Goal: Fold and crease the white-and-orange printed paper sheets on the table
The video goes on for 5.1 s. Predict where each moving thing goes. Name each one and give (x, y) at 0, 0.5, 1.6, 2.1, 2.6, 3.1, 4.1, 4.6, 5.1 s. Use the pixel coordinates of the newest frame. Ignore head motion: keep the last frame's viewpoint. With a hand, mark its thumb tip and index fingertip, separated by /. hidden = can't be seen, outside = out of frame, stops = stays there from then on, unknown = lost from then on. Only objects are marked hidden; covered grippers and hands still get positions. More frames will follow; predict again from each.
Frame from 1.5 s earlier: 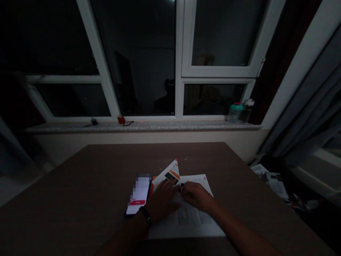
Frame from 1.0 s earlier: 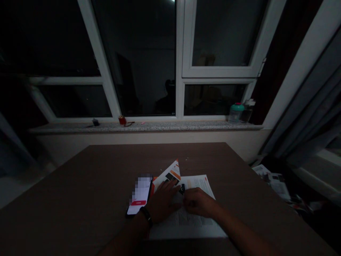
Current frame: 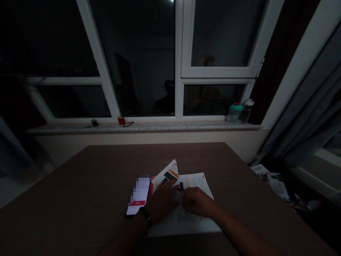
white-and-orange printed paper sheet: (168, 180) (168, 181) (171, 184) (176, 191) (175, 200) (175, 198) (180, 202) stops
small pink tool: (185, 193) hidden (191, 192) (190, 191) (191, 194) (195, 183) (198, 182) (197, 182) (194, 185)
left hand: (176, 203)/(180, 187) (178, 208)/(180, 187) (179, 202)/(183, 188) (171, 211)/(178, 190) (175, 193)/(172, 197) (179, 204)/(184, 198) (180, 213)/(183, 201) (180, 227)/(186, 203) (182, 226)/(188, 201)
right hand: (188, 207)/(188, 208) (187, 214)/(186, 216) (191, 196)/(185, 196) (189, 203)/(186, 192) (188, 198)/(187, 198) (192, 183)/(191, 186) (198, 183)/(196, 184) (196, 185)/(194, 184) (190, 187)/(189, 186)

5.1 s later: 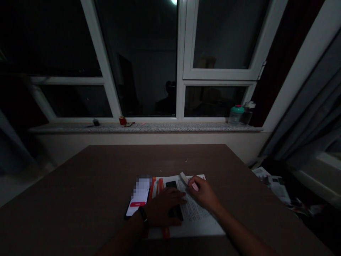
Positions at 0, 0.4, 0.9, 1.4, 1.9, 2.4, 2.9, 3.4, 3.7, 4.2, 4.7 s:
small pink tool: (195, 186) (187, 189) (182, 188) (185, 183) (188, 187) (184, 181) hidden hidden hidden hidden hidden
left hand: (183, 228)/(189, 203) (180, 224)/(186, 207) (176, 198)/(178, 180) (176, 206)/(182, 190) (175, 207)/(180, 191) (174, 209)/(177, 187) (174, 210)/(177, 187) (173, 211)/(177, 187) (173, 211)/(177, 186) (174, 216)/(177, 187) (173, 219)/(177, 186)
right hand: (191, 189)/(190, 188) (192, 194)/(183, 184) (187, 202)/(180, 183) (188, 194)/(183, 180) (189, 197)/(184, 182) (187, 199)/(181, 184) (184, 201)/(178, 185) stops

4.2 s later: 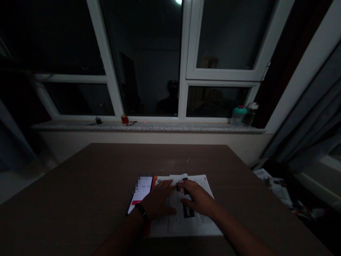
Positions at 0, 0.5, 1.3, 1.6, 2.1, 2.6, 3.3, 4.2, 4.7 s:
right hand: (185, 202)/(178, 186) (184, 201)/(178, 185) (192, 188)/(192, 188) (191, 191)/(193, 191) (192, 194)/(193, 192) (193, 196)/(194, 192) (195, 189)/(193, 188) (193, 196)/(193, 192) (195, 202)/(193, 195)

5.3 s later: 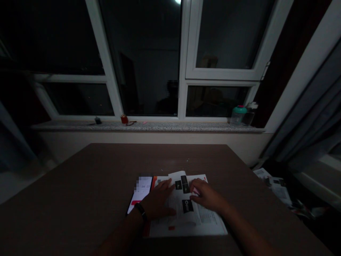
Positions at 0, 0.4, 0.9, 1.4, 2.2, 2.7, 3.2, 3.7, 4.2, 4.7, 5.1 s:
small pink tool: (196, 191) (190, 192) (189, 192) (194, 187) (195, 192) (196, 189) (194, 186) (198, 199) (194, 185) (197, 196) (195, 192)
right hand: (193, 198)/(192, 194) (188, 207)/(184, 193) (189, 208)/(182, 192) (191, 193)/(189, 187) (196, 209)/(191, 194) (194, 195)/(192, 190) (193, 189)/(191, 189) (195, 207)/(195, 206) (193, 188)/(192, 189) (195, 203)/(193, 202) (193, 198)/(189, 194)

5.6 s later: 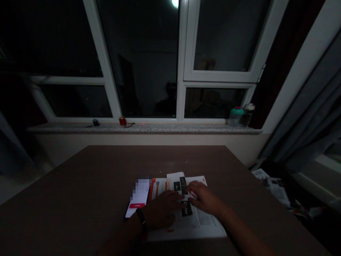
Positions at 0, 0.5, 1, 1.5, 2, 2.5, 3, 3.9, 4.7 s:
white-and-orange printed paper sheet: (179, 202) (179, 202) (174, 196) (174, 197) (174, 196) stops
small pink tool: (193, 194) (192, 193) (190, 185) (187, 193) (187, 200) (186, 194) stops
left hand: (172, 218)/(188, 208) (173, 217)/(189, 205) (174, 211)/(182, 201) (181, 228)/(183, 199) (181, 229)/(183, 199) (177, 221)/(182, 196) (177, 221)/(182, 197) (171, 217)/(182, 197) (167, 210)/(181, 197)
right hand: (191, 199)/(186, 194) (190, 198)/(183, 191) (192, 191)/(186, 183) (187, 194)/(187, 194) (187, 207)/(189, 203) (187, 197)/(187, 195) (187, 203)/(189, 200) (187, 201)/(188, 200) (188, 200)/(190, 201)

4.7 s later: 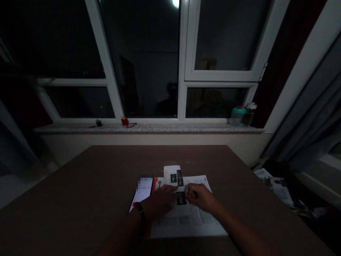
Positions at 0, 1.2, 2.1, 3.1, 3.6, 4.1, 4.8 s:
white-and-orange printed paper sheet: (174, 193) (176, 197) (175, 207) (175, 208) (175, 208) (175, 209) (173, 217)
small pink tool: (188, 195) (190, 191) (189, 198) (189, 187) (190, 186) (190, 187) (190, 194)
left hand: (169, 209)/(183, 195) (176, 213)/(184, 200) (180, 224)/(187, 209) (178, 224)/(186, 207) (179, 219)/(187, 201) (179, 220)/(187, 201) (180, 218)/(185, 206)
right hand: (189, 199)/(191, 199) (190, 194)/(193, 195) (191, 200)/(190, 200) (190, 188)/(188, 190) (191, 188)/(190, 189) (191, 190)/(189, 189) (192, 197)/(192, 197)

